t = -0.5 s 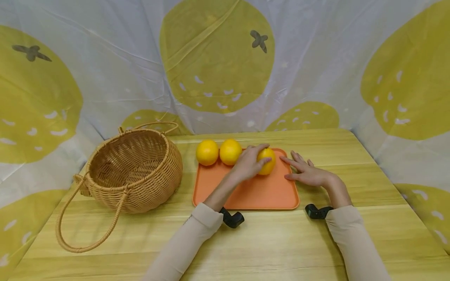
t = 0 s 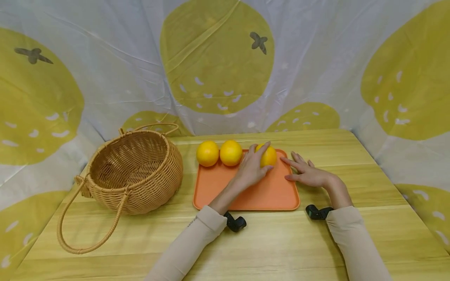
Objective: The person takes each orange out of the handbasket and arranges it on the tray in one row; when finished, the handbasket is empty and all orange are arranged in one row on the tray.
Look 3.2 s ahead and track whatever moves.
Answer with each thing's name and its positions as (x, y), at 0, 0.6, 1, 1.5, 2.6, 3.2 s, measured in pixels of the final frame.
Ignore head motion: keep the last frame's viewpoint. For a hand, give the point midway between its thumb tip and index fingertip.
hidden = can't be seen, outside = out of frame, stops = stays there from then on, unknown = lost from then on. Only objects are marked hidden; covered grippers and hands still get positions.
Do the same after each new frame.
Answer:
orange: (266, 156) (260, 154) (258, 152) stops
left hand: (268, 154) (260, 150) (257, 148) (253, 146) stops

